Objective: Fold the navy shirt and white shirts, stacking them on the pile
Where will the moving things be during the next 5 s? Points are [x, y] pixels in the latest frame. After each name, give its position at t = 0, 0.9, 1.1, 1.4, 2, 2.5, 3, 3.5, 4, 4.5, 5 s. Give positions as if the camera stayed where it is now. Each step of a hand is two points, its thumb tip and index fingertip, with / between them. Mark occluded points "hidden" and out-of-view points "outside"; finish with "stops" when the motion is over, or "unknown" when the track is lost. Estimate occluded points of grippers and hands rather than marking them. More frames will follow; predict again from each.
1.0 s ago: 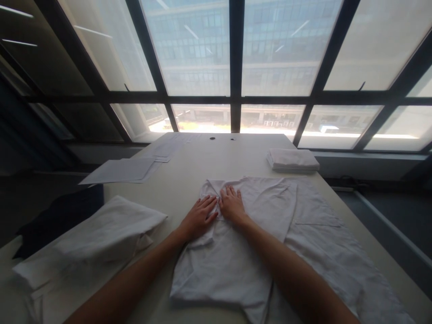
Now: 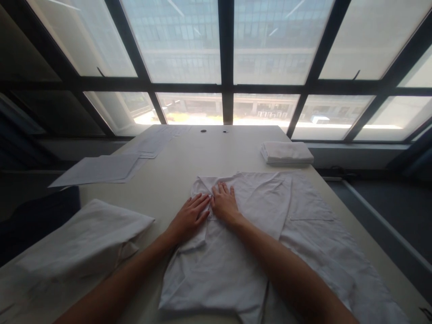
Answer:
white shirt: [269, 239] [269, 239] [269, 239] [269, 239] [269, 239] [269, 239] [266, 241] [268, 240] [266, 227] [262, 219] [261, 217]
left hand: [210, 211]/[212, 197] [209, 213]/[212, 200] [210, 211]/[213, 199] [211, 209]/[214, 197] [194, 280]/[207, 257] outside/[188, 297] [158, 308]/[172, 283] [165, 296]/[177, 293] [173, 270]/[173, 271] [184, 237]/[180, 245] [186, 234]/[182, 242]
right hand: [213, 197]/[213, 186] [214, 200]/[214, 190] [214, 200]/[214, 191] [213, 201]/[213, 191] [285, 230]/[275, 213] [364, 282]/[352, 258] [392, 294]/[389, 278] [420, 315]/[391, 291] [391, 269]/[384, 271] [347, 226]/[351, 236] [343, 223]/[341, 218]

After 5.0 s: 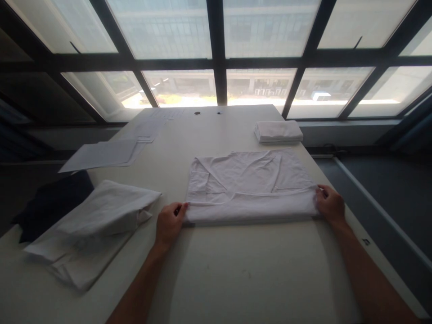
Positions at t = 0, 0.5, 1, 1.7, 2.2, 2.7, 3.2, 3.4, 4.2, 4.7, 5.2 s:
white shirt: [251, 190] [247, 190] [247, 189] [244, 189] [252, 189] [254, 188] [248, 191] [241, 196] [243, 199] stops
left hand: [187, 204]/[185, 210] [187, 203]/[185, 208] [220, 203]/[223, 190] [257, 212]/[260, 197] [235, 218]/[238, 201] [191, 220]/[191, 205] [179, 216]/[177, 199] [170, 223]/[171, 207] [196, 169]/[195, 162] [199, 169]/[197, 167] [194, 169]/[192, 169]
right hand: [317, 190]/[317, 187] [317, 190]/[321, 185] [281, 194]/[279, 183] [298, 196]/[305, 185] [309, 194]/[319, 187] [310, 196]/[317, 187] [308, 199]/[314, 189] [305, 207]/[312, 195] [281, 161]/[278, 153] [280, 160]/[276, 155] [297, 161]/[295, 163]

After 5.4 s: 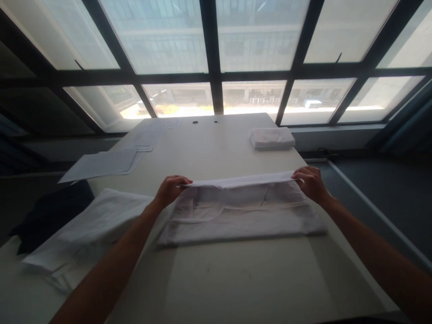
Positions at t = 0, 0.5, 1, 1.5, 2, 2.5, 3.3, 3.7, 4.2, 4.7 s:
white shirt: [241, 207] [240, 210] [241, 210] [237, 210] [233, 210] [239, 210] [244, 210] [252, 210] [252, 209] [247, 211]
left hand: [192, 186]/[190, 186] [189, 194]/[190, 194] [186, 197]/[194, 192] [241, 192]/[243, 182] [243, 195]/[245, 184] [245, 196]/[245, 185] [196, 195]/[196, 186] [202, 191]/[202, 182] [191, 203]/[191, 193] [178, 219]/[177, 220]
right hand: [296, 178]/[292, 180] [298, 194]/[293, 194] [307, 195]/[295, 193] [256, 184]/[254, 175] [251, 184]/[254, 174] [285, 175]/[289, 167] unknown

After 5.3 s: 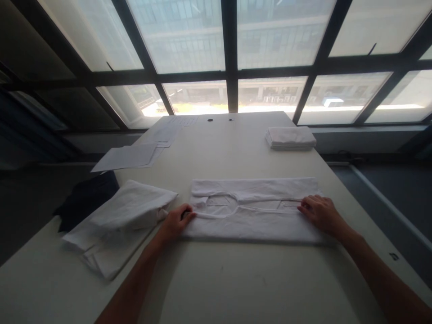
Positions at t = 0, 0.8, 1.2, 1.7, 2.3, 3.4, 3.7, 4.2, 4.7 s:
white shirt: [255, 210] [261, 210] [262, 210] [258, 210] [257, 210] [263, 212] [264, 211] [280, 209] [279, 208]
left hand: [196, 213]/[192, 215] [217, 220]/[219, 205] [216, 226]/[214, 206] [211, 224]/[208, 205] [215, 217]/[213, 200] [196, 217]/[191, 220] [198, 212]/[201, 206] [244, 217]/[240, 193] [239, 233]/[248, 211]
right hand: [299, 208]/[303, 209] [294, 211]/[290, 201] [286, 224]/[284, 205] [311, 224]/[312, 207] [312, 224]/[311, 208] [231, 213]/[236, 196] [231, 213]/[236, 196] [248, 193]/[242, 188] [238, 184]/[239, 183]

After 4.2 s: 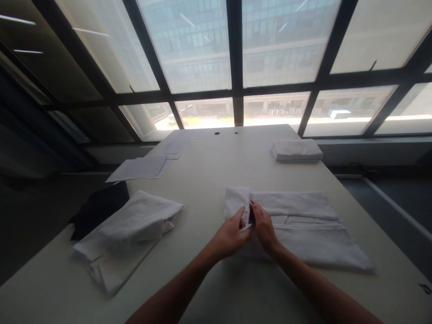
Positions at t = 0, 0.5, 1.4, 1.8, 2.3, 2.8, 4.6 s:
white shirt: [287, 225] [286, 224] [286, 224] [286, 225] [282, 223] [270, 222] [257, 222]
left hand: [249, 232]/[245, 206] [244, 250]/[253, 226] [259, 254]/[268, 232] [272, 244]/[267, 221] [270, 223]/[265, 204] [288, 222]/[278, 204] unknown
right hand: [253, 206]/[247, 201] [243, 197]/[244, 196] [256, 196]/[260, 183] [272, 192]/[271, 185] [332, 211]/[334, 205] [338, 234]/[344, 230] [281, 250]/[270, 230]

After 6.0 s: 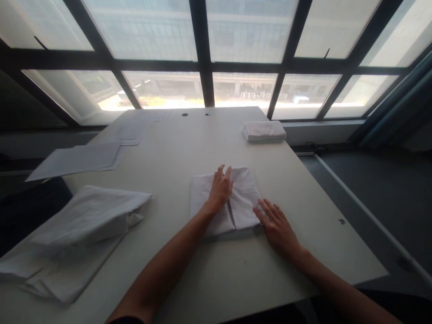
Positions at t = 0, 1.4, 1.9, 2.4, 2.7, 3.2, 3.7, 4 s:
left hand: [232, 182]/[233, 168] [226, 189]/[230, 181] [228, 197]/[229, 185] [243, 239]/[235, 209] [230, 213]/[230, 198] [225, 214]/[225, 196] [222, 212]/[221, 195] [197, 211]/[195, 198]
right hand: [269, 222]/[254, 209] [228, 185]/[225, 175] [232, 197]/[229, 185] [231, 197]/[229, 184] [232, 198]/[228, 185] [225, 203]/[220, 190] stops

